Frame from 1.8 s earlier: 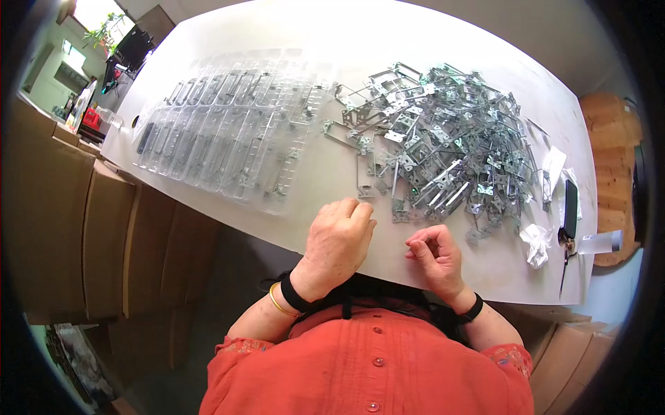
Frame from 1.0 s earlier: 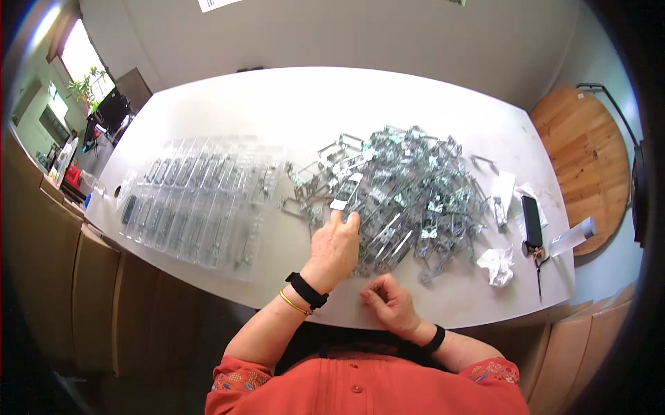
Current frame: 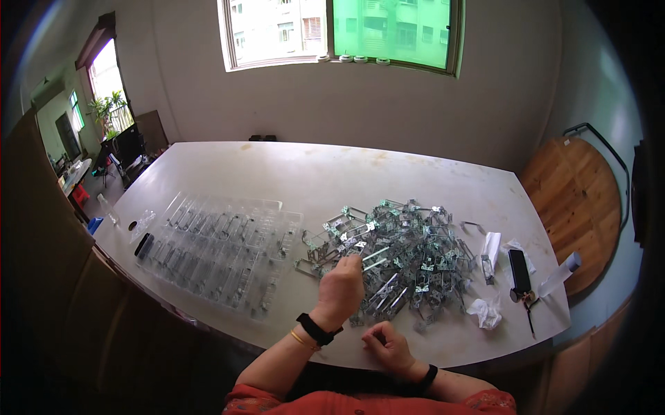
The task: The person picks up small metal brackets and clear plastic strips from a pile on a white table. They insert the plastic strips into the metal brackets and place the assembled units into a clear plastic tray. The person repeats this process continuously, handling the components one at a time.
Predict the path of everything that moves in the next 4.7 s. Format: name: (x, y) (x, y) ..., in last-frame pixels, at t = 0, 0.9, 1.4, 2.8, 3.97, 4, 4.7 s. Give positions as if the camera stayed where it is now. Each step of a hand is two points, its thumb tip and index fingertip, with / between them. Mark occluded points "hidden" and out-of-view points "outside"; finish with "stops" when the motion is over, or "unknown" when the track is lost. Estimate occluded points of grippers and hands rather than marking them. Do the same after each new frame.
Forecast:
small rectangular metal bracket: (372, 259) (337, 333) (336, 336) (332, 338) (344, 347) stops
left hand: (356, 269)/(358, 266) (312, 334)/(320, 327) (310, 343)/(321, 332) (337, 361)/(338, 347) (331, 364)/(335, 354) (331, 364)/(336, 354) (340, 365)/(344, 355)

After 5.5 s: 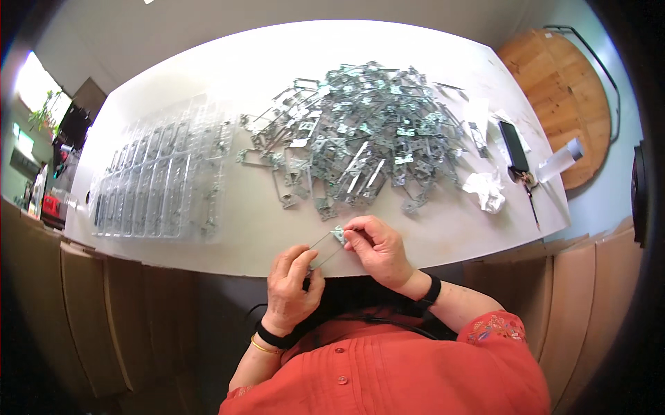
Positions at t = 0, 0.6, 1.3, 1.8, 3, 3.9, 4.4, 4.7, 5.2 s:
small rectangular metal bracket: (325, 251) (325, 250) (318, 246) (306, 242) (295, 235) (313, 240) (297, 234) (296, 235) (308, 239)
left hand: (313, 271)/(313, 252) (316, 269)/(313, 251) (303, 260)/(303, 239) (290, 252)/(288, 230) (283, 242)/(280, 223) (307, 256)/(302, 234) (285, 243)/(283, 222) (284, 244)/(280, 223) (301, 251)/(299, 231)
right hand: (348, 235)/(346, 230) (346, 236)/(344, 230) (334, 236)/(337, 231) (323, 236)/(327, 232) (312, 231)/(314, 224) (331, 242)/(333, 235) (314, 236)/(318, 230) (313, 237)/(318, 232) (332, 235)/(333, 228)

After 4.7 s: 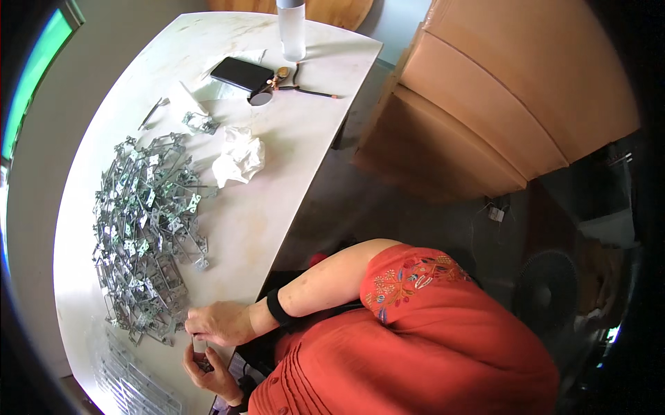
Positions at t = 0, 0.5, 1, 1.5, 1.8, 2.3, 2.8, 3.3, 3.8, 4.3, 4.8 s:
small rectangular metal bracket: (199, 345) (203, 342) (207, 339) (211, 337) stops
left hand: (208, 352)/(189, 346) (214, 348)/(197, 342) (216, 340)/(194, 337) (220, 340)/(196, 337) (221, 340)/(197, 337) (220, 340)/(196, 337) (221, 340)/(198, 336) (223, 342)/(200, 337) stops
right hand: (201, 341)/(200, 334) (202, 332)/(197, 328) (204, 309)/(195, 308) (212, 312)/(203, 310) (212, 315)/(203, 312) (211, 314)/(203, 312) (211, 314)/(204, 312) (209, 309)/(201, 305) (210, 312)/(201, 311) stops

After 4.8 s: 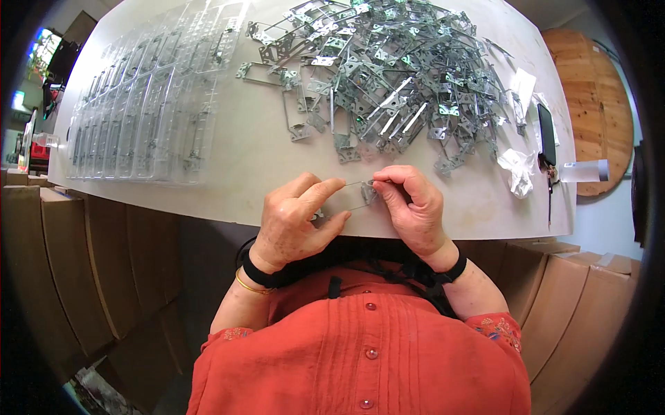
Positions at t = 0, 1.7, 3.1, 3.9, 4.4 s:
small rectangular metal bracket: (344, 201) (319, 192) (346, 206) stops
left hand: (339, 214)/(341, 183) (307, 183)/(307, 167) (345, 214)/(339, 179) (347, 214)/(344, 183) (348, 214)/(345, 186)
right hand: (377, 183)/(382, 178) (367, 198)/(372, 189) (382, 187)/(387, 178) (379, 188)/(378, 179) (378, 189)/(376, 179)

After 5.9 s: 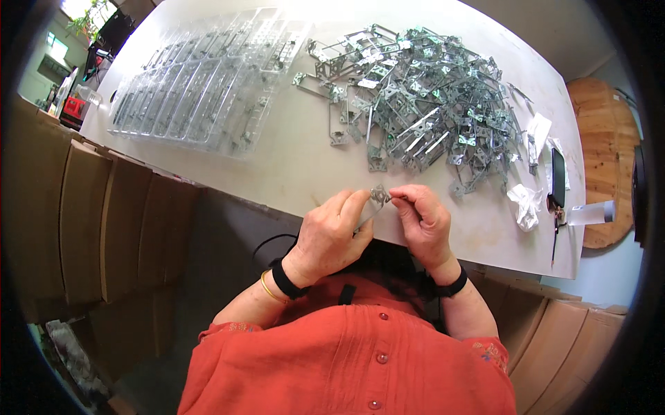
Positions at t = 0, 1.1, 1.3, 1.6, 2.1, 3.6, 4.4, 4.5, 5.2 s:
left hand: (366, 219)/(368, 193) (359, 218)/(363, 193) (352, 217)/(358, 192) (353, 219)/(358, 193) (357, 222)/(363, 196) (369, 228)/(376, 203) stops
right hand: (395, 199)/(396, 191) (384, 205)/(388, 198) (382, 204)/(386, 197) (383, 204)/(386, 197) (387, 205)/(394, 200) (392, 200)/(394, 191) (391, 204)/(394, 194) stops

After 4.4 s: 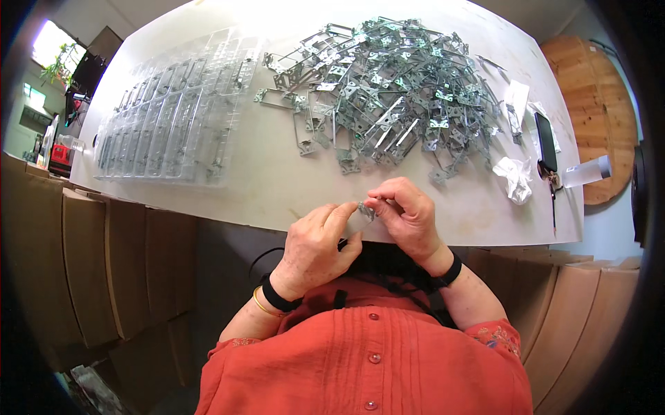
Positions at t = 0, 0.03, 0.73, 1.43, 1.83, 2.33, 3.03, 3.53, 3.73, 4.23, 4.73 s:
small rectangular metal bracket: (355, 225) (355, 225) (355, 225) (355, 211) (365, 206) (356, 201) (329, 200) (328, 201) (331, 200) (332, 203) (311, 209)
right hand: (371, 203)/(372, 193) (371, 203)/(372, 193) (367, 203)/(373, 195) (376, 193)/(380, 187) (380, 192)/(382, 188) (388, 187)/(388, 184) (387, 188)/(387, 184) (389, 188)/(390, 185) stops

